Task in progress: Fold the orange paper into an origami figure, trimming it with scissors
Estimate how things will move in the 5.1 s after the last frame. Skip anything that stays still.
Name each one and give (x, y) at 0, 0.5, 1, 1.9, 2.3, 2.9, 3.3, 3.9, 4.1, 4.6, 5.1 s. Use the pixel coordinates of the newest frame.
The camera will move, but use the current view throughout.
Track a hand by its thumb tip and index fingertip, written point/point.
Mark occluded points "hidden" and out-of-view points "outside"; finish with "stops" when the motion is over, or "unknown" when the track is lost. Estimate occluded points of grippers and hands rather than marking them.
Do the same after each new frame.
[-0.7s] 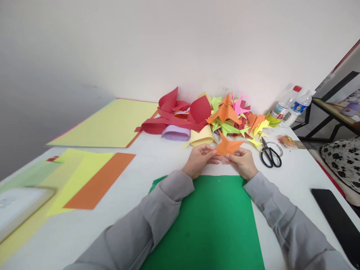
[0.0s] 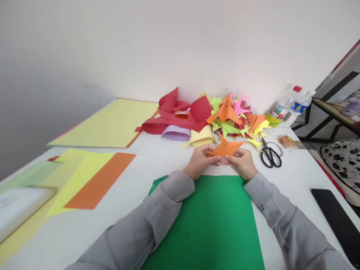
left hand: (224, 158)/(216, 154) (224, 158)/(215, 155) (225, 159)/(217, 154) (224, 158)/(215, 154) (224, 158)/(216, 154) (223, 158)/(216, 154) (225, 159)/(217, 155) (226, 160)/(219, 154) (225, 160)/(220, 153) (223, 157)/(221, 150) (221, 158)/(226, 147)

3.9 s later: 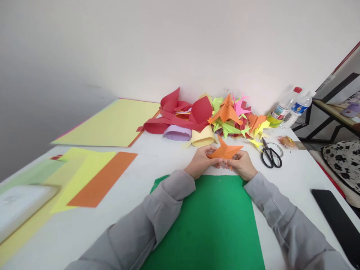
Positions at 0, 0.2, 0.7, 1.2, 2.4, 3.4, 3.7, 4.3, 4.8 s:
orange origami swallow: (225, 151) (225, 151) (228, 148) (229, 148) (224, 148) (228, 146) (229, 145) (227, 148) (227, 148)
left hand: (226, 160)/(220, 154) (226, 160)/(220, 153) (223, 157)/(222, 151) (222, 158)/(227, 147) (226, 159)/(224, 151) (224, 157)/(220, 147) (223, 155)/(220, 146) (226, 160)/(220, 149) (226, 159)/(219, 150)
right hand: (223, 162)/(225, 160) (224, 161)/(226, 158) (227, 158)/(227, 151) (229, 156)/(230, 152) (223, 158)/(225, 154) (228, 154)/(232, 150) (229, 153)/(232, 150) (223, 159)/(226, 156) (224, 159)/(225, 155)

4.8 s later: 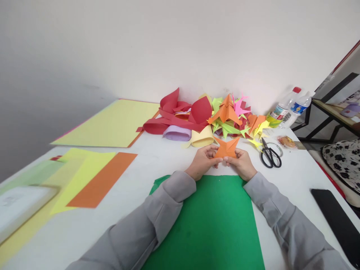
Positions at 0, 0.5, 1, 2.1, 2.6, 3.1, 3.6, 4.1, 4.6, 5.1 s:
orange origami swallow: (227, 149) (227, 148) (228, 146) (225, 148) (221, 146) (222, 147) (220, 149) stops
left hand: (225, 160)/(219, 151) (226, 159)/(220, 151) (223, 156)/(221, 147) (226, 159)/(223, 152) (222, 156)/(221, 149) (224, 157)/(222, 151) (225, 159)/(222, 155) (224, 162)/(221, 158) stops
right hand: (224, 159)/(225, 155) (225, 158)/(226, 153) (227, 154)/(230, 152) (224, 159)/(225, 156) (232, 149)/(229, 153) (227, 155)/(227, 158) (224, 158)/(226, 162) stops

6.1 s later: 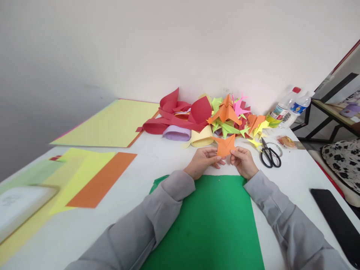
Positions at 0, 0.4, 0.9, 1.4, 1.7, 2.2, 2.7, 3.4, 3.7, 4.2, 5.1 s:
left hand: (224, 158)/(224, 152) (224, 157)/(224, 151) (224, 157)/(221, 150) (222, 154)/(222, 149) (218, 147)/(221, 148) (225, 158)/(222, 156) (225, 159)/(222, 156) (224, 157)/(222, 152) (224, 155)/(218, 150) (223, 156)/(219, 150) (207, 139)/(218, 147)
right hand: (230, 150)/(235, 156) (232, 149)/(235, 156) (227, 154)/(229, 157) (230, 151)/(232, 153) (229, 152)/(231, 155) (223, 159)/(223, 160) (224, 158)/(224, 162) (228, 151)/(227, 159) (229, 150)/(228, 156) (232, 148)/(230, 154) (233, 150)/(233, 156)

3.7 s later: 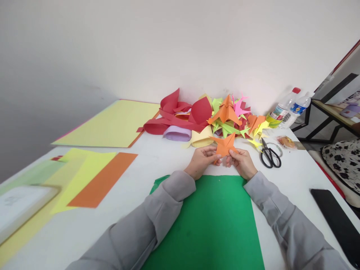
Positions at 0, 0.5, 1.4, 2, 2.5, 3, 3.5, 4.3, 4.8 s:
orange origami swallow: (225, 146) (227, 145) (226, 151) (221, 163) (212, 150) (208, 147) (210, 148) (208, 146) (206, 146)
left hand: (224, 156)/(219, 151) (223, 156)/(219, 151) (207, 140)/(218, 147) (225, 166)/(227, 163) (218, 151)/(216, 148) (215, 147)/(212, 144) (218, 150)/(215, 146) (219, 149)/(215, 146) (216, 147)/(211, 146)
right hand: (230, 151)/(228, 156) (232, 149)/(230, 154) (233, 150)/(234, 156) (225, 159)/(228, 165) (226, 157)/(227, 161) (233, 149)/(229, 156) (225, 155)/(223, 161) (222, 159)/(220, 164) (221, 163)/(220, 165)

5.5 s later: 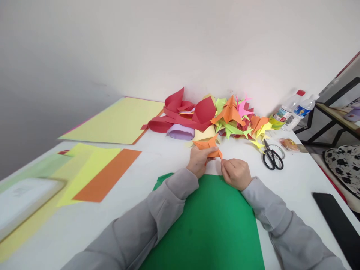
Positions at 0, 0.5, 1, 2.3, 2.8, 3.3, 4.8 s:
orange origami swallow: (209, 146) (210, 147) (211, 148) (220, 148) (220, 149) (221, 148) (222, 152)
left hand: (220, 147)/(213, 147) (220, 148)/(215, 147) (221, 150)/(217, 149) (223, 150)/(221, 148) (222, 150)/(222, 149) (225, 155)/(224, 155) (229, 160)/(227, 161)
right hand: (222, 164)/(223, 169) (223, 162)/(226, 169) (228, 160)/(227, 167) (230, 152)/(230, 151) (224, 159)/(224, 157) (225, 158)/(227, 159) (228, 154)/(231, 158)

